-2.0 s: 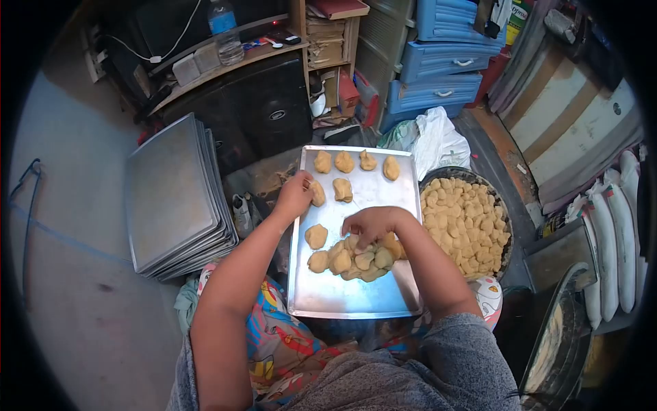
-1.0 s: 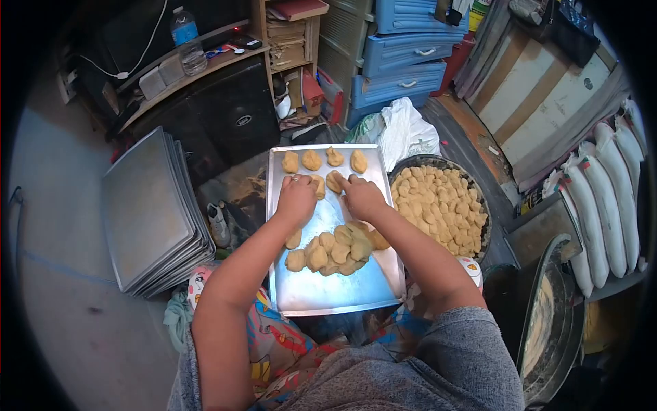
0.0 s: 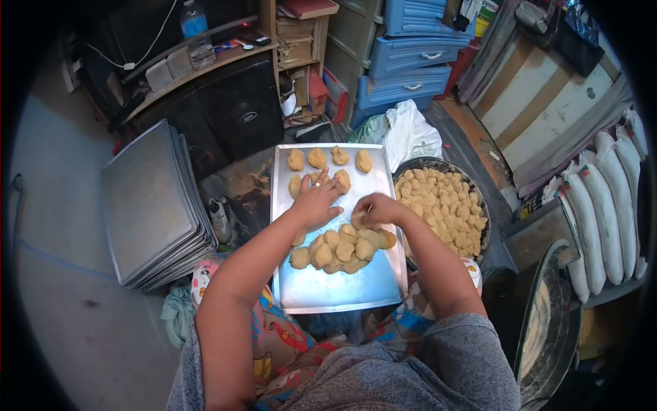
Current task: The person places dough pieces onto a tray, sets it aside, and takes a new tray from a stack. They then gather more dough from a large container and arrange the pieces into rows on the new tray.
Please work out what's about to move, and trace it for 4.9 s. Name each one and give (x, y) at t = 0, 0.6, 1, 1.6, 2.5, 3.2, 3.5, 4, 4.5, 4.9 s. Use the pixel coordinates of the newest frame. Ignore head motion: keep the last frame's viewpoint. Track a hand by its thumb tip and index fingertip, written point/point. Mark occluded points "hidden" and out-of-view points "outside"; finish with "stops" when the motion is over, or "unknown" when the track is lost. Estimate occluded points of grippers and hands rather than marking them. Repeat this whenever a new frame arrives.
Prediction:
dough piece: (361, 219) (368, 181) stops
dough piece: (299, 239) (302, 220) stops
dough piece: hidden (344, 213) (325, 217) (328, 217) hidden (327, 217) stops
dough piece: hidden hidden hidden hidden hidden hidden (350, 234) (336, 244) stops
dough piece: hidden hidden hidden hidden hidden hidden hidden (317, 265) (356, 249) (357, 244)
left hand: (340, 211)/(342, 188) (302, 236)/(302, 215) (298, 229)/(295, 218) (325, 226)/(324, 219) (340, 222)/(339, 212) (313, 278)/(313, 264) (300, 259)/(296, 245) (303, 255)/(299, 247) (338, 258)/(339, 241) (356, 244)/(354, 242)
right hand: (362, 221)/(357, 212) (342, 223)/(340, 208) (329, 218)/(330, 205) (345, 213)/(347, 203) (371, 207)/(376, 201) (341, 287)/(335, 268) (339, 252)/(340, 233) (321, 282)/(318, 269) (371, 253)/(367, 242) (380, 251)/(383, 238)

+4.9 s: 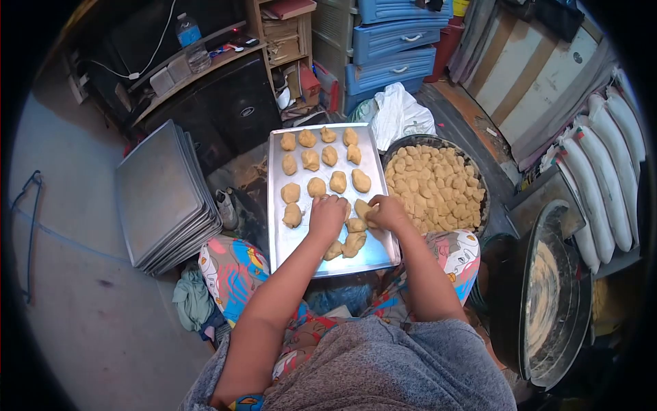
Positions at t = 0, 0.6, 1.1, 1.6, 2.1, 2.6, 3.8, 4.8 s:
dough piece: (333, 250) (315, 247) (301, 245) stops
dough piece: hidden hidden (349, 228) (321, 247) stops
dough piece: (353, 244) (353, 244) (353, 244) (348, 260) (351, 246) hidden (349, 244) (347, 246)
left hand: (345, 209)/(343, 208) (355, 242)/(359, 232) (302, 256)/(300, 246) (303, 249)/(295, 239) (311, 237)/(307, 228) (356, 250)/(355, 239) (296, 213)/(290, 205) (326, 259)/(326, 244)
right hand: (369, 216)/(372, 205) (369, 223)/(369, 209) (352, 230)/(355, 221) (355, 259)/(346, 249) (353, 246)/(361, 235) (370, 238)/(375, 228) (354, 217)/(349, 203) (354, 250)/(342, 237)

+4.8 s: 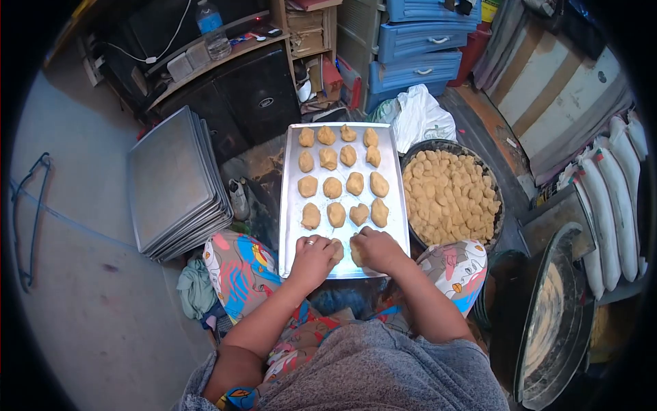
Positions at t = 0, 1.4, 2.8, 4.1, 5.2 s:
metal baking tray: (171, 178) (162, 181) (293, 206) (291, 222) (331, 199)
left hand: (336, 262)/(338, 247) (210, 220)/(194, 195) (233, 232)/(227, 211) (256, 158)/(240, 143) (276, 175)/(286, 173)
right hand: (365, 255)/(354, 241) (329, 263)/(322, 248) (386, 242)/(384, 208) (450, 123)/(487, 93) (401, 160)/(392, 164)

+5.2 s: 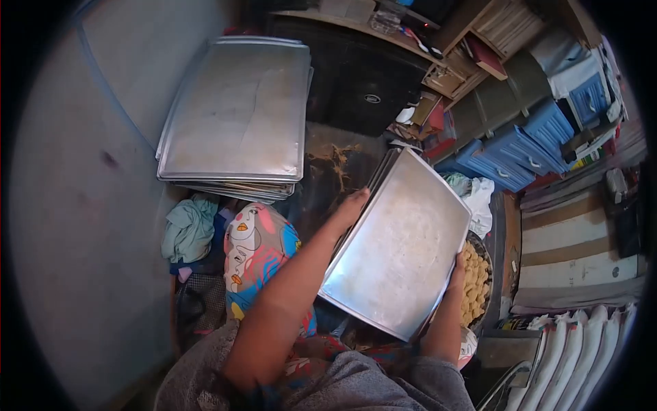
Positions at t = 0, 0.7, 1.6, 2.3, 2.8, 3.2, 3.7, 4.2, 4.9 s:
metal baking tray: (398, 247) (398, 241) (392, 235) (402, 240) (448, 261) (396, 247) (403, 233) stops
left hand: (367, 190)/(368, 190) (368, 198)/(371, 190) (368, 202)/(373, 191) (366, 193)/(368, 191) (456, 211)/(456, 184) (408, 236)/(406, 205) (480, 275)/(482, 254) (448, 295)/(456, 271) (431, 307)/(449, 292)

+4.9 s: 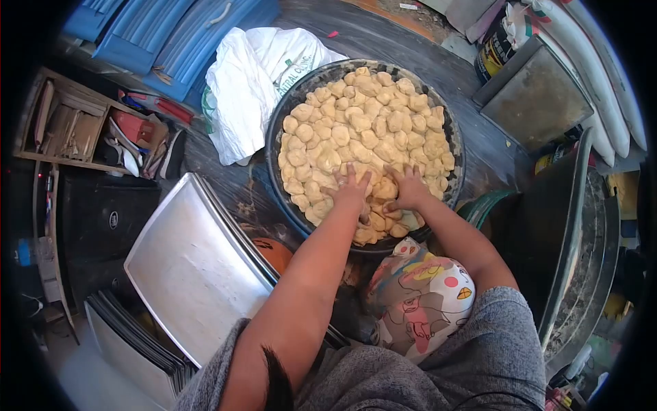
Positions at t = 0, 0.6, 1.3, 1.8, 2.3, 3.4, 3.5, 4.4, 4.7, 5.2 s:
handful of dough pieces: (382, 195) (382, 198) (268, 199) (216, 307) stops
handful of dough pieces: hidden hidden hidden hidden (346, 200) (237, 374) (259, 403) stops
left hand: (366, 225)/(367, 172) (368, 206)/(373, 183) (269, 251)/(228, 195) (209, 340)/(168, 311) (342, 249)/(329, 209) (195, 340)/(176, 323) (198, 329)/(181, 313) (141, 281)/(131, 276) (144, 283)/(132, 272) (164, 275)/(149, 260)
right hand: (391, 211)/(391, 166) (394, 214)/(383, 184) (262, 282)/(233, 195) (239, 326)/(183, 295) (355, 208)/(345, 165) (265, 362)/(234, 354) (234, 347)/(205, 339) (147, 262)/(144, 252) (158, 282)/(149, 259) (168, 251)/(159, 225)

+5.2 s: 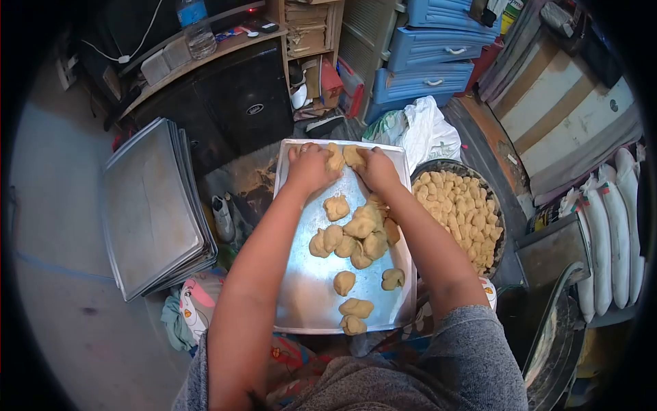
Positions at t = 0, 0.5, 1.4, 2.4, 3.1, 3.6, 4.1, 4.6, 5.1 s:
dough piece: hidden (383, 195) hidden (381, 158) (386, 161) stops
dough piece: (337, 208) (337, 208) (337, 208) (335, 207) (306, 186) stops
dough piece: hidden hidden hidden hidden hidden hidden hidden (331, 244) (297, 221)
dough piece: hidden hidden hidden hidden hidden hidden hidden (394, 213) (322, 226)
left hand: (334, 176)/(330, 157) (356, 168)/(351, 156) (334, 165)/(328, 154) (334, 207)/(330, 195) (310, 190)/(305, 174) (338, 195)/(337, 183) (358, 200)/(364, 190) (338, 250)/(333, 237) (299, 227)/(295, 213)
right hand: (353, 167)/(360, 150) (384, 193)/(381, 189) (371, 171)/(372, 152) (380, 168)/(375, 154) (328, 202)/(336, 182) (365, 194)/(364, 182) (387, 199)/(388, 181) (393, 199)/(404, 183) (334, 247)/(335, 229)

